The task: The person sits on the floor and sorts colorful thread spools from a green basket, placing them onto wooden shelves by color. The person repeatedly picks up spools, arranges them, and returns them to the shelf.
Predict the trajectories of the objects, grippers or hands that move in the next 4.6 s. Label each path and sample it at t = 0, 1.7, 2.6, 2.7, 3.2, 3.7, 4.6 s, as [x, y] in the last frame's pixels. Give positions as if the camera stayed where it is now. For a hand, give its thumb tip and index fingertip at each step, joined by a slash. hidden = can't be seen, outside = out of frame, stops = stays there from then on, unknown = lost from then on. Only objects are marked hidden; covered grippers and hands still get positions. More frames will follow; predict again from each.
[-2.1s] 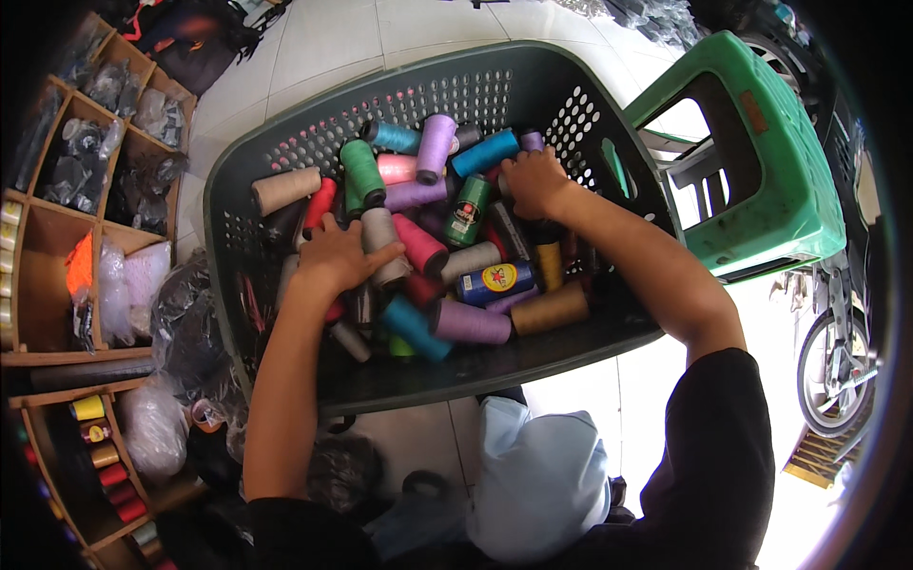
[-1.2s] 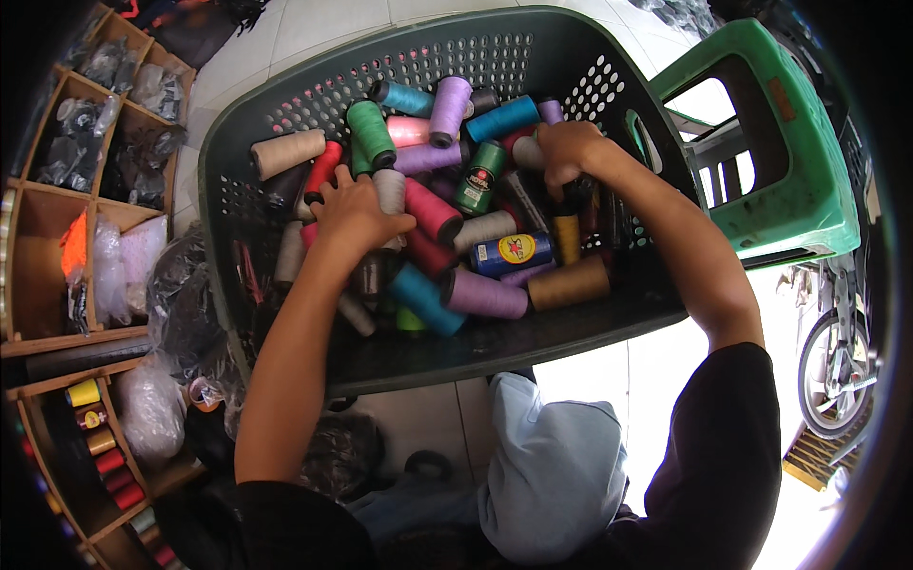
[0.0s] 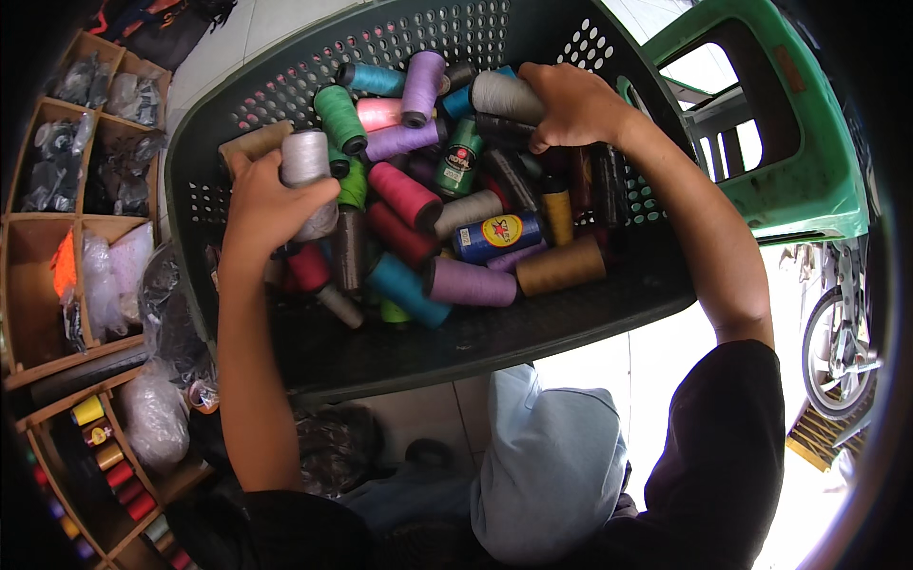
light grey thread spool: [308, 178] [308, 184] [388, 192] [398, 194] [435, 174] stops
taupe grey thread spool: [508, 97] [492, 94] [491, 127] [489, 130] [479, 111] [489, 214] [489, 214]
dark blue thread spool: hidden [352, 210] [358, 235] [359, 233] [361, 220] [365, 220] [364, 209]
wrapped black Royal thread spool: [514, 133] [487, 140] [500, 167] [499, 170] [493, 160] stops
left hand: [328, 188]/[293, 161] [299, 162]/[332, 150] [410, 196]/[381, 181] [408, 203]/[375, 182] [372, 180]/[367, 163] [368, 198]/[373, 172] [320, 188]/[299, 158]
right hand: [540, 141]/[533, 90] [500, 147]/[506, 108] [511, 174]/[509, 122] [509, 176]/[506, 125] [494, 157]/[496, 116] [506, 103]/[512, 100] [548, 153]/[548, 144]

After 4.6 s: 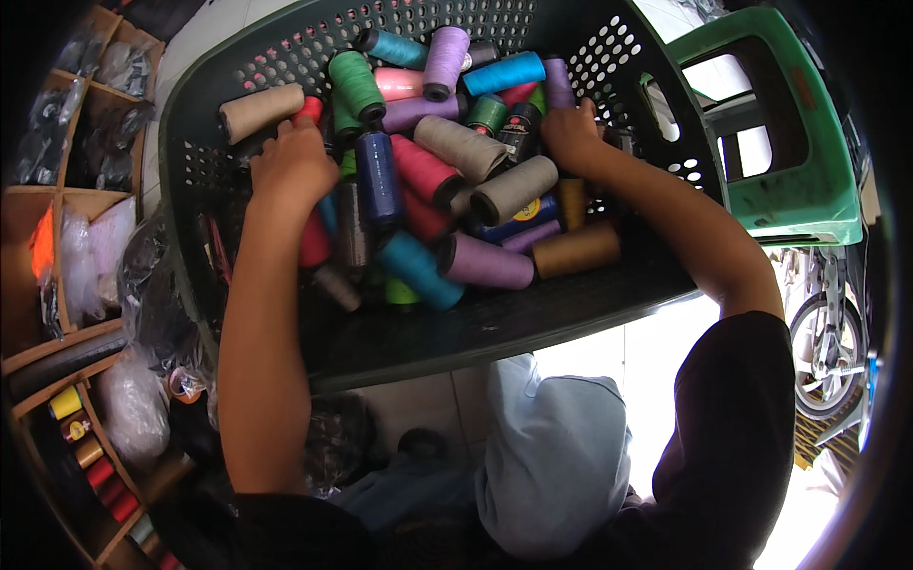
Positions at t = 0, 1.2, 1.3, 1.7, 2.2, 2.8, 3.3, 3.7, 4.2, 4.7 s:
red thread spool: [307, 117] [298, 124] [300, 113] [286, 62] [165, 449] [236, 514] [205, 552] hidden hidden hidden
dark purple thread spool: hidden [553, 81] [541, 80] [499, 72] [543, 22] [126, 179] [118, 404] [94, 477] hidden hidden
left hand: [323, 160]/[301, 126] [311, 127]/[281, 120] [311, 104]/[283, 102] [253, 29]/[268, 41] [126, 413]/[156, 396] [233, 504]/[234, 483] [207, 543]/[202, 532] unknown
right hand: [555, 140]/[554, 131] [548, 97]/[572, 68] [545, 86]/[566, 66] [515, 77]/[523, 66] [584, 1]/[565, 12] [120, 219]/[172, 159] [137, 432]/[120, 392] [114, 509]/[97, 480] unknown

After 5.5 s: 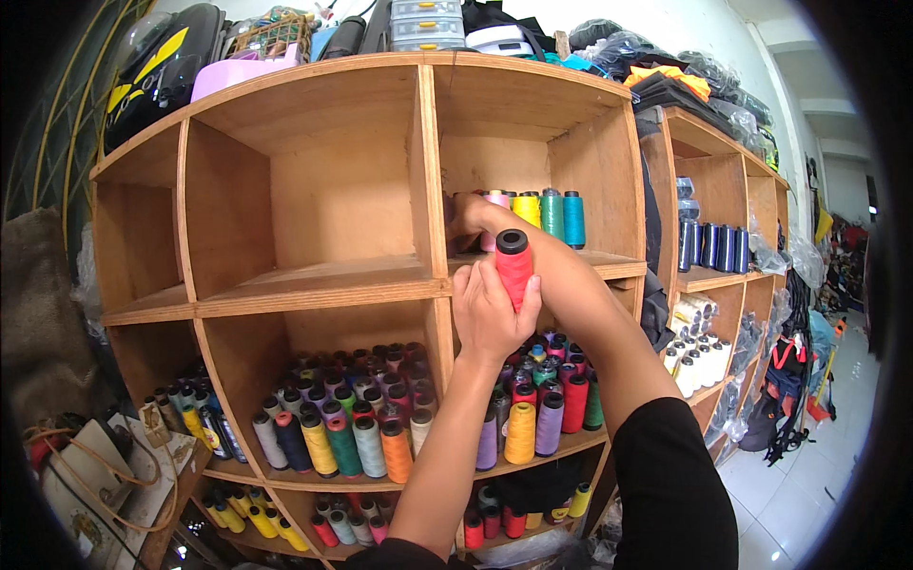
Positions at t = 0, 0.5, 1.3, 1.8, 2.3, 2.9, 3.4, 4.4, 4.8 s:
red thread spool: [514, 268] [519, 250] [516, 172] [463, 218] [470, 223] [470, 223] [470, 223] hidden hidden
light pink thread spool: [495, 208] [495, 208] [495, 208] [495, 208] [493, 229] [500, 216] [504, 223] hidden hidden
left hand: [536, 277]/[503, 255] [524, 260]/[495, 251] [517, 288]/[495, 256] [525, 293]/[510, 258] [526, 293]/[511, 257] [535, 308]/[512, 255] [522, 285]/[515, 259] unknown
right hand: [437, 247]/[450, 219] [493, 181]/[497, 201] [491, 186]/[511, 189] [470, 213]/[477, 209] [469, 236]/[488, 230] [514, 232]/[514, 227] unknown

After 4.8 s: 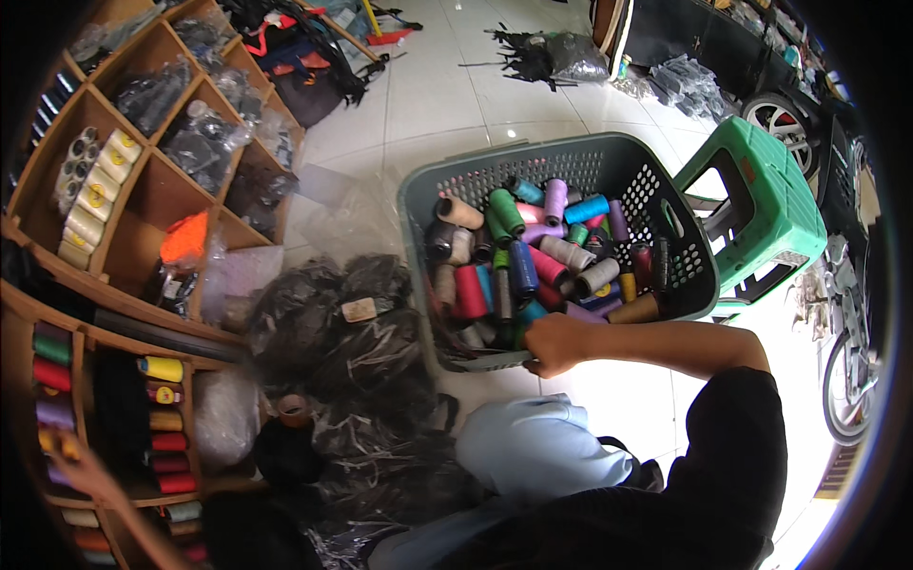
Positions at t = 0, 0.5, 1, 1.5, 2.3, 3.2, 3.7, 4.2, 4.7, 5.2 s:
wrapped black Royal thread spool: hidden [597, 237] [597, 242] [597, 247] [597, 240] [600, 194] [595, 197] stops
wrapped navy Royal thread spool: [439, 241] [439, 241] [445, 236] [449, 236] [457, 235] [482, 205] stops
left hand: [62, 432]/[49, 429] [415, 309]/[409, 310] [459, 256]/[457, 234] [443, 256]/[446, 237] [460, 236]/[443, 224] [460, 222]/[479, 193] [468, 218]/[484, 186] stops
right hand: [530, 369]/[545, 356] [570, 295]/[575, 288] [598, 268]/[589, 254] [616, 254]/[600, 229] [592, 248]/[595, 228] [599, 203]/[604, 178] [591, 201]/[607, 180] [612, 177]/[603, 181] stops

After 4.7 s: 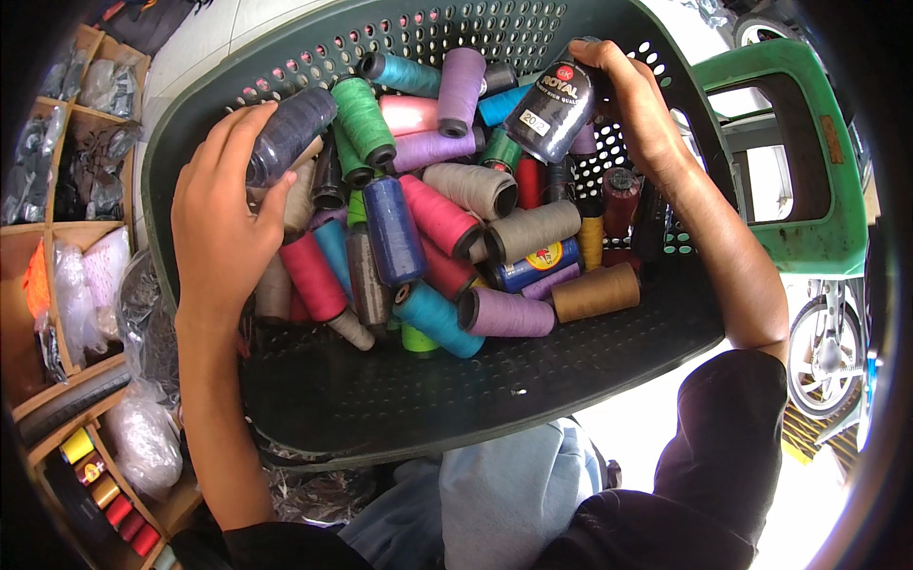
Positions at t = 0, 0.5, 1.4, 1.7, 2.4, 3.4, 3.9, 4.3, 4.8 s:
wrapped black Royal thread spool: [555, 107] [547, 98] [552, 70] [551, 71] [552, 74] [598, 97] [629, 146] [621, 141] [606, 131]
wrapped navy Royal thread spool: [287, 135] [287, 136] [287, 153] [293, 163] [287, 163] [272, 180] [263, 148] [266, 124] [278, 126]
left hand: [273, 168]/[270, 104] [272, 171]/[267, 106] [301, 164]/[268, 116] [321, 170]/[271, 130] [309, 167]/[261, 125] [284, 171]/[254, 135] [262, 165]/[247, 116] [227, 178]/[259, 118] [226, 183]/[265, 123]
right hand: [585, 45]/[554, 50] [572, 43]/[551, 47] [555, 54]/[569, 59] [556, 56]/[566, 57] [553, 62]/[568, 55] [574, 72]/[593, 63] [576, 175]/[563, 145] [577, 179]/[555, 146] [559, 185]/[552, 150]

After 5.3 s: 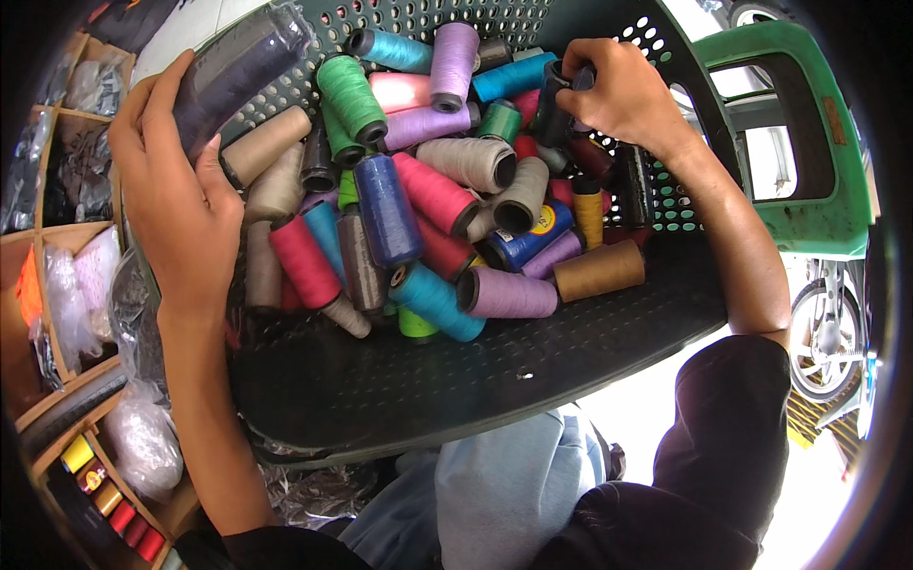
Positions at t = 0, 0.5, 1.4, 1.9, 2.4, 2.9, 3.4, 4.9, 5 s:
wrapped black Royal thread spool: [585, 93] [599, 84] [592, 81] [604, 95] [597, 72] [592, 74] [594, 73] [585, 86] [586, 87]
wrapped navy Royal thread spool: [240, 74] [211, 106] [181, 110] [178, 116] [189, 128] [235, 145] [202, 150] [235, 135] [232, 134]
slim wrapped black thread spool: [553, 107] [553, 111] [549, 116] [569, 141] stops
left hand: [190, 143]/[188, 51] [213, 138]/[165, 88] [232, 110]/[186, 102] [219, 125]/[168, 105] [221, 137]/[176, 106] [239, 157]/[234, 100] [181, 147]/[205, 113] [268, 154]/[215, 101] [265, 153]/[214, 101]
right hand: [566, 94]/[574, 75] [575, 88]/[582, 75] [568, 78]/[576, 60] [581, 44]/[590, 43] [583, 22]/[618, 24] [565, 19]/[605, 25] [563, 25]/[618, 32] [551, 51]/[605, 41] [551, 51]/[605, 41]

